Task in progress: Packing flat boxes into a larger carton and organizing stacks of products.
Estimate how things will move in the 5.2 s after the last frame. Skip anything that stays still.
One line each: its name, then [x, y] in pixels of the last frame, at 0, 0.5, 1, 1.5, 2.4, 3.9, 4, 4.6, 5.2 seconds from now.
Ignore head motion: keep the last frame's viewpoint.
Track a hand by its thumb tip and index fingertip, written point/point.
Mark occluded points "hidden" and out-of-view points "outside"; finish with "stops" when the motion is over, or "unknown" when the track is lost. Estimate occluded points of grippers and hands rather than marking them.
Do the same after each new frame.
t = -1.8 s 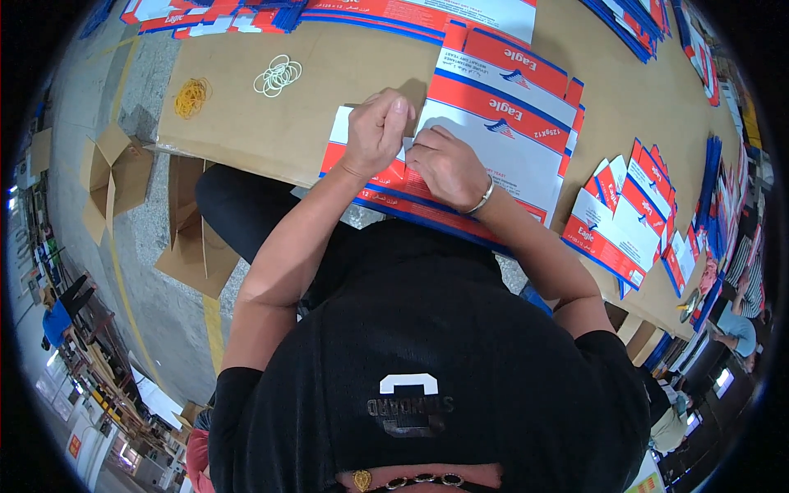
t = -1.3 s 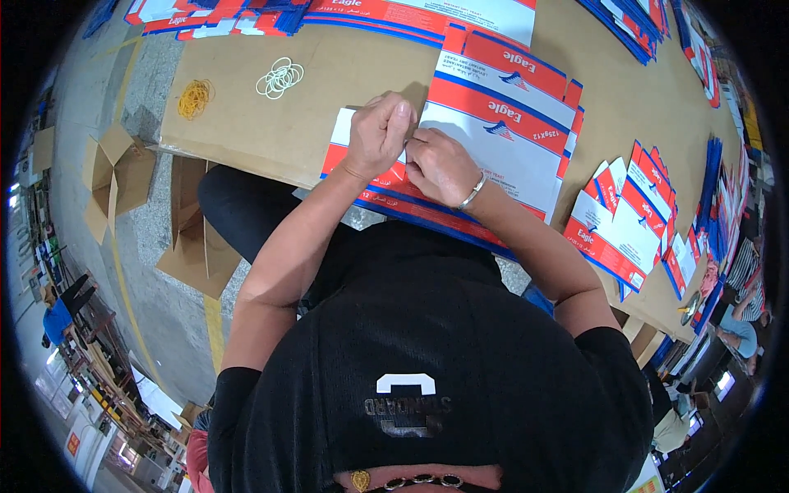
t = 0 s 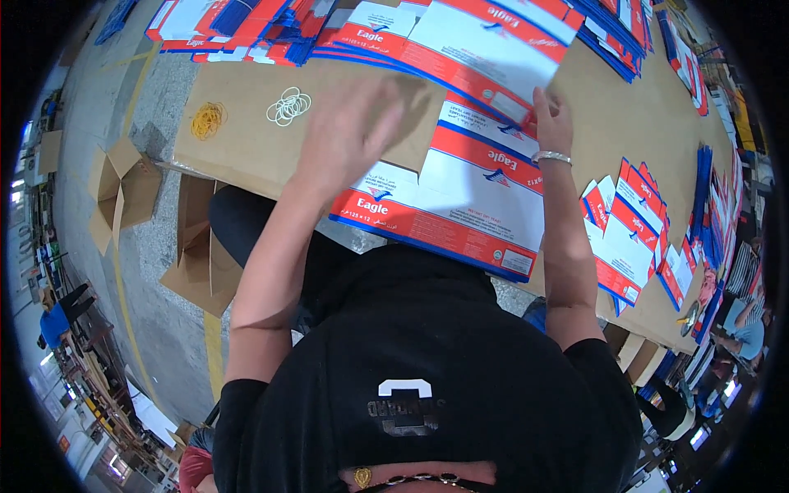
flat red, white and blue Eagle box: [475, 195] [475, 195] [485, 194] [505, 199] [479, 168] [483, 47] [472, 47] stops
left hand: [398, 118]/[388, 92] [394, 216]/[408, 166] [393, 217]/[414, 171] [401, 213]/[405, 185] [380, 183]/[387, 173] [401, 232]/[414, 169] [400, 234]/[414, 170] [399, 232]/[412, 171] [399, 229]/[417, 176]
right hand: [533, 97]/[546, 102] [525, 191]/[542, 171] [549, 203]/[570, 187] [588, 216]/[583, 205] [574, 192]/[576, 178] [552, 58]/[558, 67] [551, 58]/[558, 66] [521, 203]/[545, 179] [549, 209]/[567, 195]

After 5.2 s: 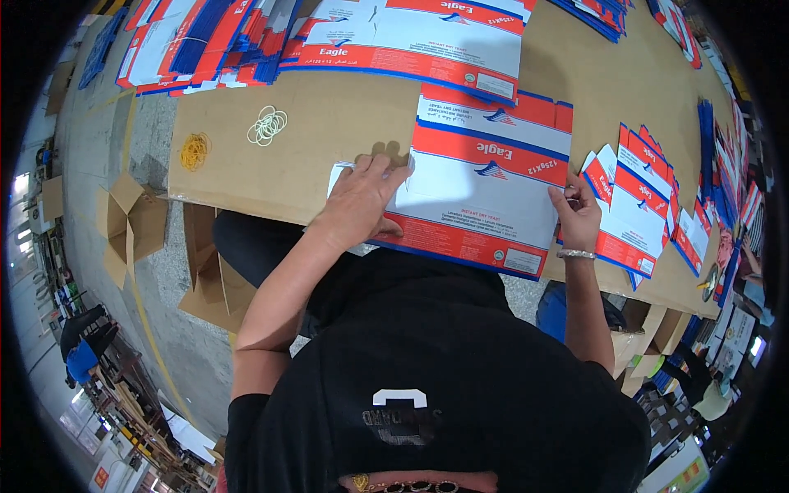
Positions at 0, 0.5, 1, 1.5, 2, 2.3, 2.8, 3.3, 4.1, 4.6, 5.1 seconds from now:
flat red, white and blue Eagle box: [481, 191] [489, 208] [500, 201] [507, 181] [500, 178] [502, 167] [625, 189] [632, 215] [632, 215] [632, 215] hidden
flat red, white and blue Eagle box: hidden hidden hidden [439, 235] [439, 235] [439, 235] [439, 235] [439, 235] [487, 201] [498, 189] [621, 210]
left hand: [395, 231]/[404, 175] [400, 227]/[409, 183] [409, 221]/[414, 191] [396, 203]/[394, 183] [385, 184]/[375, 176] [384, 181]/[376, 178] [393, 208]/[394, 173] [392, 223]/[395, 174] [389, 214]/[389, 188] [392, 217]/[393, 202] [393, 229]/[396, 177]
right hand: [548, 190]/[566, 172] [561, 209]/[561, 195] [579, 213]/[574, 202] [592, 214]/[590, 199] [582, 221]/[591, 197] [577, 199]/[579, 184] [672, 199]/[672, 197] [518, 198]/[540, 184] [560, 218]/[553, 210] [573, 209]/[567, 197] [661, 222]/[666, 220]

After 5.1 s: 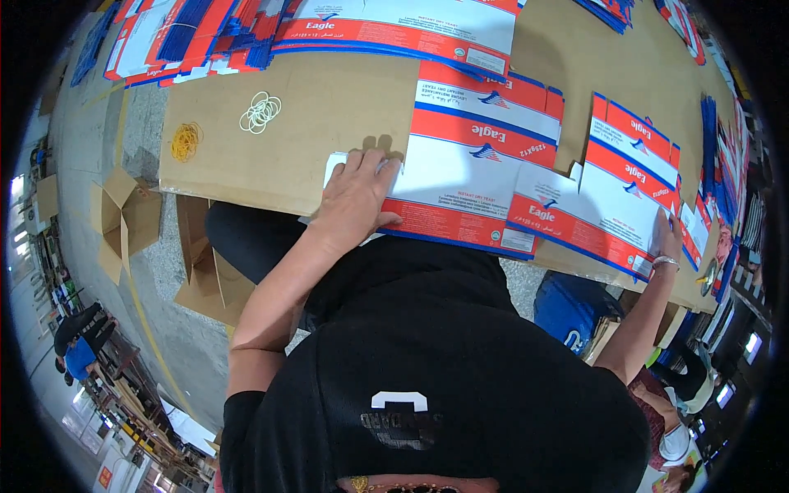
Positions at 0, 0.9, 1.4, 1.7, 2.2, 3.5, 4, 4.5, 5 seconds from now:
flat red, white and blue Eagle box: [471, 173] [471, 173] [471, 173] [482, 176] [494, 180] [492, 75] [451, 15] stops
left hand: [391, 217]/[394, 163] [387, 216]/[388, 164] [389, 212]/[392, 165] [393, 206]/[400, 160] [392, 202]/[391, 175] [359, 130]/[361, 104] [385, 230]/[395, 159] [395, 224]/[396, 160] [394, 197]/[397, 162]
right hand: [662, 213]/[667, 212] [526, 195]/[544, 186] [520, 206]/[543, 180] [543, 202]/[544, 183] [571, 214]/[570, 192] [573, 102]/[574, 89] [460, 236]/[445, 185] [451, 247]/[443, 191] [448, 245]/[442, 192]

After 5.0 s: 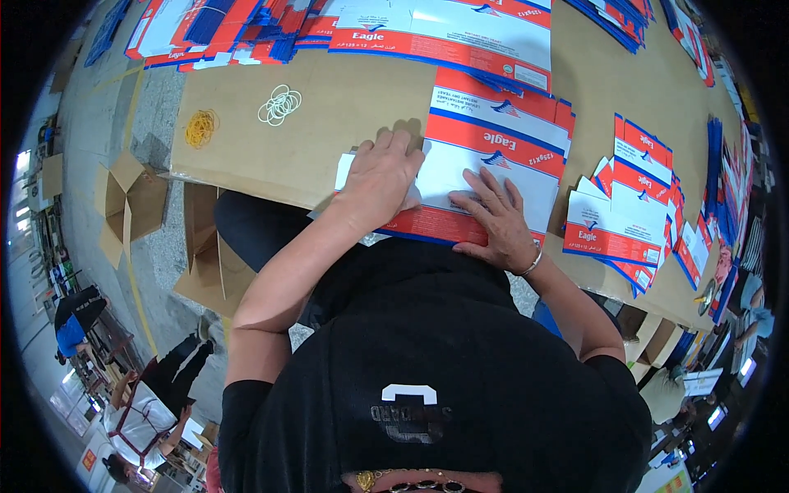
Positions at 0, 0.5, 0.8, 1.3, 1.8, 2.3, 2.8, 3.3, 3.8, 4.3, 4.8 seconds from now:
flat red, white and blue Eagle box: [481, 175] [481, 176] [480, 176] [509, 192] [517, 186] [540, 180] [537, 178] [498, 195] [495, 167] [504, 155] [581, 179]
flat red, white and blue Eagle box: hidden hidden hidden [436, 186] [436, 186] [436, 186] [447, 183] [428, 140] [410, 214] [450, 207] [533, 224]
left hand: [407, 199]/[412, 165] [398, 199]/[408, 170] [400, 195]/[407, 170] [420, 190]/[418, 176] [395, 215]/[406, 159] [390, 195]/[407, 159] [399, 197]/[410, 169] [405, 190]/[407, 162] [434, 135]/[434, 122] [401, 178]/[395, 155] [404, 212]/[416, 162]
right hand: [456, 250]/[453, 197] [455, 251]/[454, 198] [456, 248]/[453, 198] [441, 220]/[442, 196] [528, 157]/[513, 164] [548, 149]/[525, 131] [547, 147]/[522, 137] [448, 191]/[460, 183] [468, 167]/[463, 128] [495, 165]/[484, 139] [553, 172]/[518, 157]

